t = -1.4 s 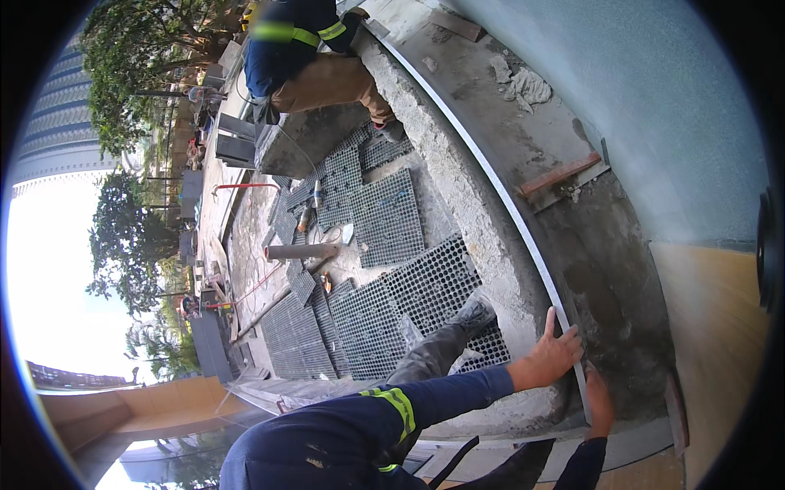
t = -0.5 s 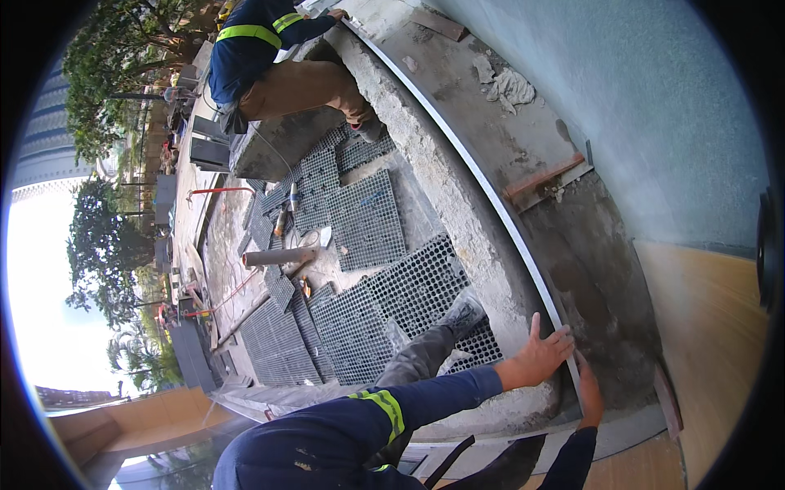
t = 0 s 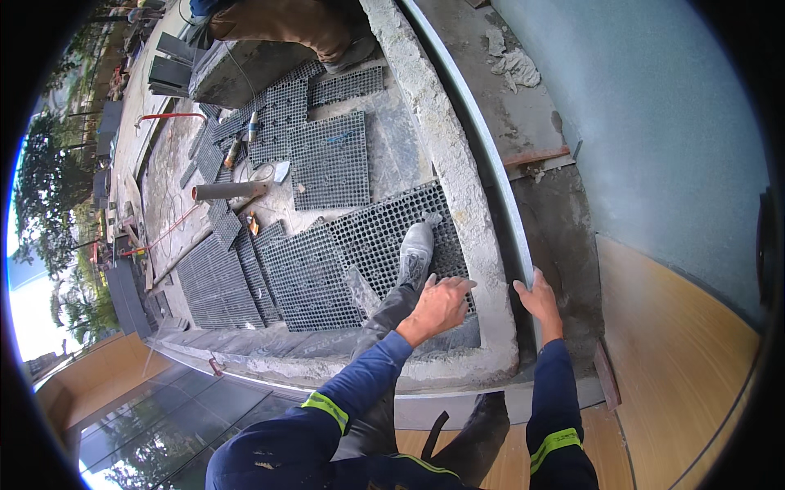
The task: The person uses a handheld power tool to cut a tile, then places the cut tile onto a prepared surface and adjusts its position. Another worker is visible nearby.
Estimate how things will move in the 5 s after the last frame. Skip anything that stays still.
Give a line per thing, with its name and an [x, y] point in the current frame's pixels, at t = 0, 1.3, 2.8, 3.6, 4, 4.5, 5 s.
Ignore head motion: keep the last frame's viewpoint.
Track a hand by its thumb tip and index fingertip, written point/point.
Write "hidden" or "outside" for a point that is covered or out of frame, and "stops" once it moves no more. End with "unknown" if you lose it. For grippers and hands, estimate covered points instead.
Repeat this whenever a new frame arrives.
long gray granite slab: [503, 184] [438, 49] outside outside stops
left hand: [462, 307]/[472, 282] [283, 195]/[288, 198] outside outside outside outside outside
right hand: [515, 283]/[534, 267] [471, 128]/[493, 141] [432, 0]/[440, 2] outside stops

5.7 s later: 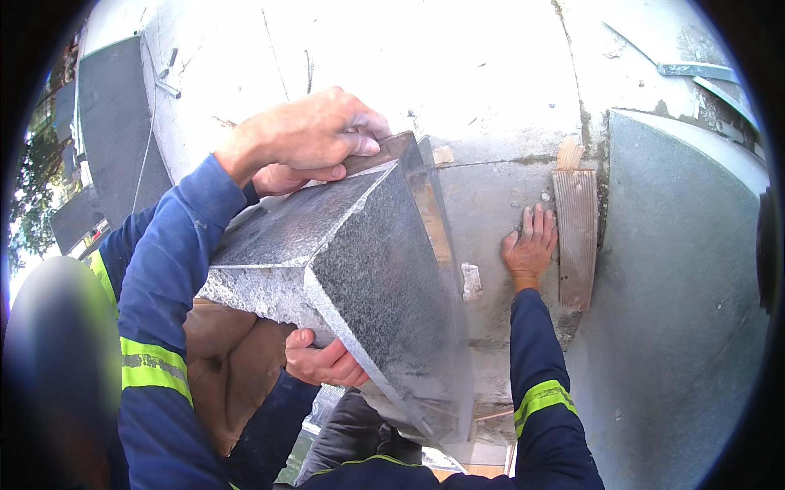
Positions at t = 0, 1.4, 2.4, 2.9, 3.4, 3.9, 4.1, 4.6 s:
metal try square with brown handle: [407, 159] [426, 163] [423, 156] [431, 131] [428, 132] [430, 151] [425, 151] [424, 133]
left hand: [367, 145]/[381, 135] [402, 128]/[408, 127] [389, 128]/[399, 130] [408, 134]/[410, 133] [402, 134]/[409, 134] [400, 128]/[409, 128] [397, 131]/[406, 134] [399, 131]/[406, 134]
right hand: [517, 231]/[529, 207] [485, 223]/[478, 245] [481, 223]/[468, 231] [455, 234]/[462, 243] [456, 238]/[459, 241] [488, 234]/[483, 251] [484, 230]/[481, 246] [485, 236]/[481, 250]

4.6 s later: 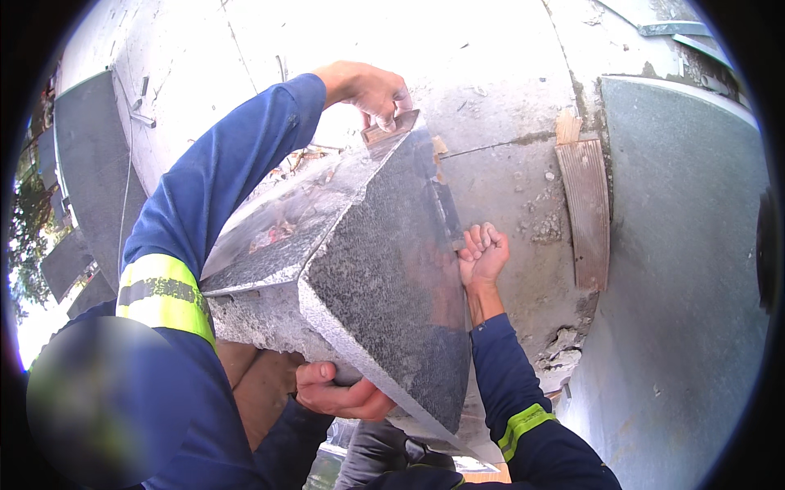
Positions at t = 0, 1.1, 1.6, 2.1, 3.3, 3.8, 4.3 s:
metal try square with brown handle: [412, 126] [428, 124] [430, 122] [419, 130] [514, 103] stops
ribbed brown plank: [586, 213] [586, 213] [586, 213] [586, 213] [586, 213] [587, 212] [572, 241]
left hand: [386, 124]/[394, 128] [395, 128]/[399, 127] [397, 125]/[399, 125] [389, 126]/[392, 124] [459, 357]/[442, 308] [454, 273]/[454, 237] [434, 232]/[439, 211]
right hand: [491, 226]/[490, 242] [475, 234]/[467, 226] [468, 232]/[467, 230] [464, 273]/[462, 255] [456, 252]/[451, 236] [575, 233]/[612, 210] [530, 253]/[580, 258]

